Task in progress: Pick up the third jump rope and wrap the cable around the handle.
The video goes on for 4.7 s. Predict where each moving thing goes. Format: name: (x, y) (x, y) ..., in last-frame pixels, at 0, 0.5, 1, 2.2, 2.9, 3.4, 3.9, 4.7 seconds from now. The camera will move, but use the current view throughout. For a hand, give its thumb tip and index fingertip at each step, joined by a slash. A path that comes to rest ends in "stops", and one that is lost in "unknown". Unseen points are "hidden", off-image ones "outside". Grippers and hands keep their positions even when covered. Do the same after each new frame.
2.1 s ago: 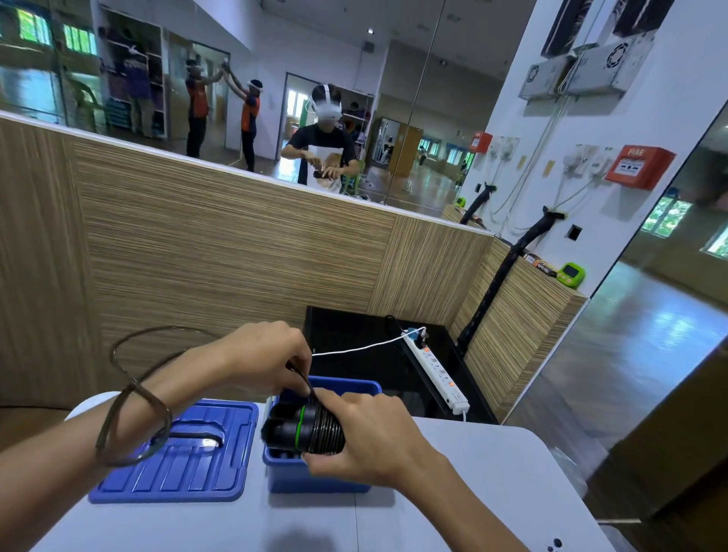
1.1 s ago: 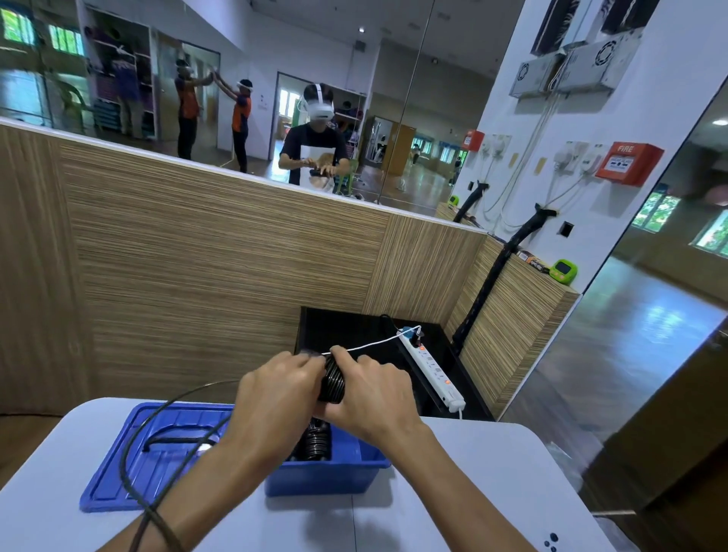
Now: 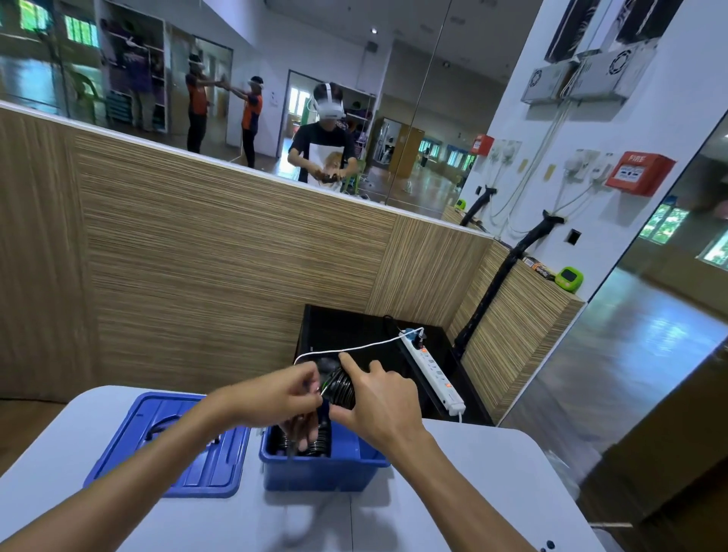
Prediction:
black jump rope with green-striped handles: (336, 385) (339, 370) (346, 375) (343, 370) (321, 428) (325, 419) (350, 384) (348, 388)
left hand: (323, 399)/(314, 393) (323, 397)/(324, 392) (336, 386)/(334, 401) (326, 405)/(329, 419) (300, 409)/(310, 403) (304, 379)/(313, 366) (337, 374)/(347, 362) (346, 366)/(335, 363)
right hand: (321, 398)/(342, 343) (324, 386)/(353, 334) (336, 388)/(362, 353) (331, 391)/(353, 355) (316, 458)/(322, 408) (309, 437)/(328, 389) (333, 397)/(349, 353) (333, 405)/(349, 355)

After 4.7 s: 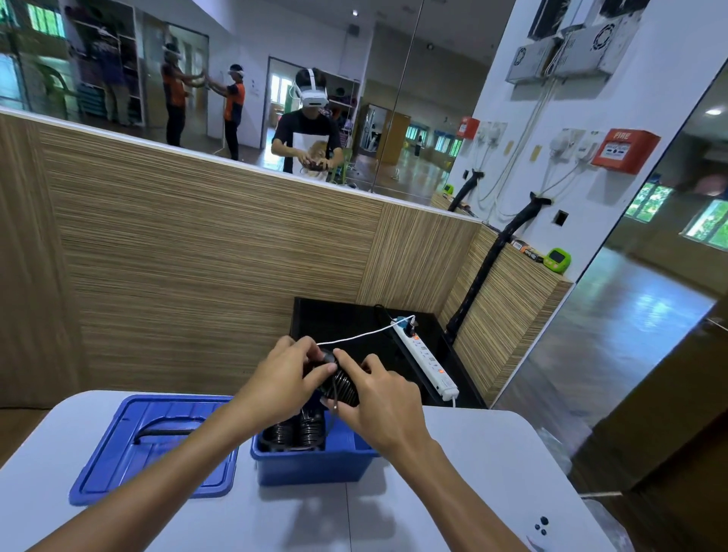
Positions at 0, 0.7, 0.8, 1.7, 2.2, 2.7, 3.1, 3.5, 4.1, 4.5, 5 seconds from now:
black jump rope with green-striped handles: (337, 382) (340, 376) (343, 372) (349, 368) (336, 379) (317, 416) (315, 416) (320, 409) (324, 399) (334, 396) (340, 395)
left hand: (332, 360)/(322, 358) (330, 382)/(327, 367) (330, 383)/(332, 367) (338, 368)/(332, 386) (313, 395)/(314, 402) (312, 391)/(305, 397) (322, 359)/(323, 371) (307, 383)/(319, 381) (309, 379)/(326, 368) (318, 375)/(324, 370) (321, 372)/(317, 357)
right hand: (321, 400)/(336, 348) (330, 391)/(345, 340) (332, 383)/(348, 332) (336, 379)/(360, 341) (320, 403)/(338, 353) (304, 450)/(309, 379) (305, 445)/(314, 377) (303, 435)/(315, 372) (308, 426)/(321, 367) (316, 419)/(337, 368) (325, 412)/(345, 360)

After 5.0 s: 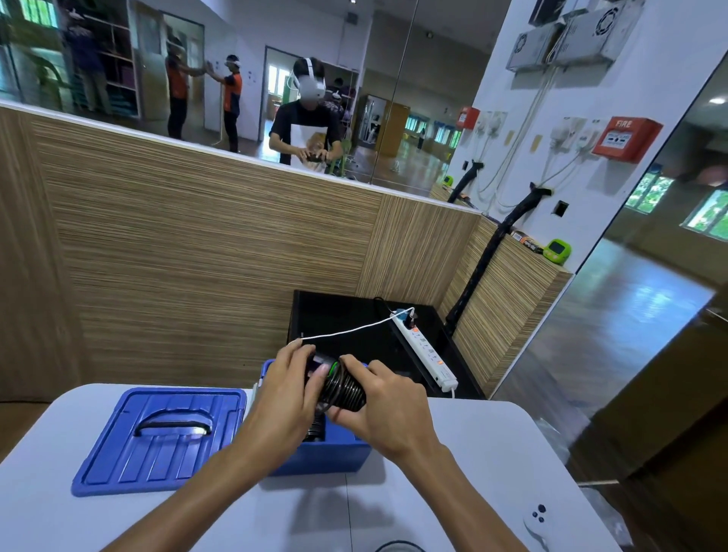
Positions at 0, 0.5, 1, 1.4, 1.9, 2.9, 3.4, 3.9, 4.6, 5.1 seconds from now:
black jump rope with green-striped handles: (338, 386) (340, 393) (354, 384) (347, 375) (341, 376) (318, 416) (320, 413) (320, 414) (313, 424) (320, 422)
left hand: (319, 364)/(316, 349) (341, 351)/(333, 363) (345, 369)/(336, 372) (336, 386)/(334, 373) (321, 409)/(320, 420) (331, 370)/(328, 376) (310, 393)/(326, 388) (299, 397)/(316, 393) (297, 410)/(317, 399) (285, 402)/(317, 396)
right hand: (323, 403)/(343, 352) (328, 420)/(345, 371) (327, 416)/(355, 370) (333, 383)/(357, 347) (325, 397)/(344, 356) (303, 444)/(318, 384) (302, 437)/(314, 376) (302, 440)/(316, 378) (298, 449)/(309, 392) (305, 444)/(311, 386)

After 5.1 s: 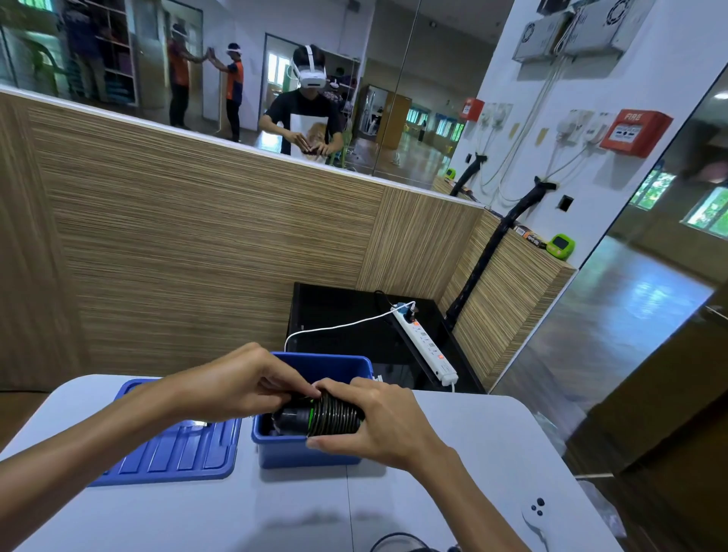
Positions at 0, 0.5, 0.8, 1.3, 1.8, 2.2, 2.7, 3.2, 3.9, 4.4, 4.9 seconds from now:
left hand: (288, 396)/(321, 390) (293, 397)/(322, 392) (300, 392)/(326, 384) (322, 390)/(319, 390) (325, 378)/(305, 386) (314, 383)/(295, 389) (316, 396)/(300, 402) (304, 406)/(306, 413) (314, 402)/(325, 408) (322, 407)/(320, 395) (325, 410)/(319, 409)
right hand: (308, 439)/(314, 380) (311, 441)/(317, 381) (315, 439)/(320, 376) (318, 435)/(325, 367) (315, 431)/(321, 366) (315, 432)/(322, 368) (311, 435)/(320, 372) (312, 444)/(318, 379) (321, 443)/(328, 381) (320, 446)/(329, 385) (320, 452)/(334, 393)

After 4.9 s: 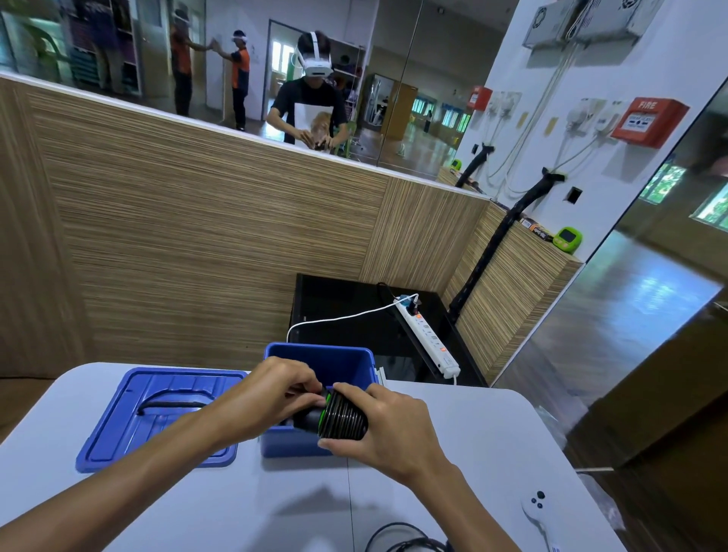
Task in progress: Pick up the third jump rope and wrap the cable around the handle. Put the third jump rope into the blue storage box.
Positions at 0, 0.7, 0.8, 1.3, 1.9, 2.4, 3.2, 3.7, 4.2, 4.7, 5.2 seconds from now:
black jump rope with green-striped handles: (334, 417) (335, 416) (336, 415) (337, 411) (335, 417) (336, 420) (338, 440) (342, 443) (344, 431) (348, 404) (343, 379)
left hand: (326, 401)/(319, 400) (325, 400)/(320, 411) (324, 399)/(325, 406) (329, 395)/(327, 400) (321, 392)/(318, 392) (328, 394)/(335, 397) (335, 413)/(327, 420) (341, 435)/(334, 427) (332, 442)/(331, 398) (307, 397)/(297, 372) (300, 374)/(287, 356)
right hand: (320, 443)/(335, 384) (318, 442)/(336, 386) (319, 440)/(336, 384) (323, 434)/(341, 380) (323, 432)/(335, 389) (321, 442)/(338, 391) (319, 464)/(329, 410) (321, 473)/(329, 421) (324, 448)/(357, 388) (339, 410)/(370, 371) (331, 389)/(347, 361)

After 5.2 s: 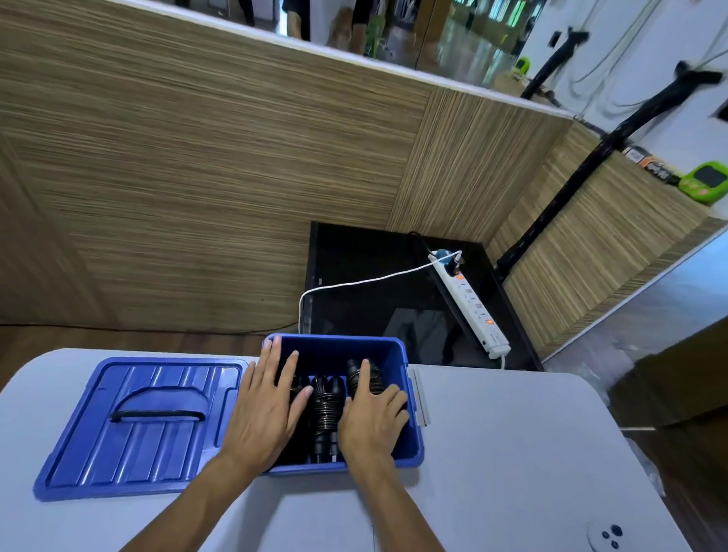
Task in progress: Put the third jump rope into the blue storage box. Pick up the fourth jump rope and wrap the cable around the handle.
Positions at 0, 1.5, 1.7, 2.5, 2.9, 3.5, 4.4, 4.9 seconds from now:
black jump rope with green-striped handles: (365, 381) (370, 416) stops
black jump rope with green-striped handles: outside outside outside outside outside (467, 492) (422, 262) (451, 237)
left hand: (305, 387)/(290, 356) (429, 546)/(446, 517) outside outside outside (374, 427)/(331, 366) (302, 258)/(300, 237) (342, 326)/(362, 350)
right hand: (349, 398)/(370, 359) outside outside outside outside (416, 392)/(395, 326) (443, 267)/(449, 223) (433, 246)/(449, 204)

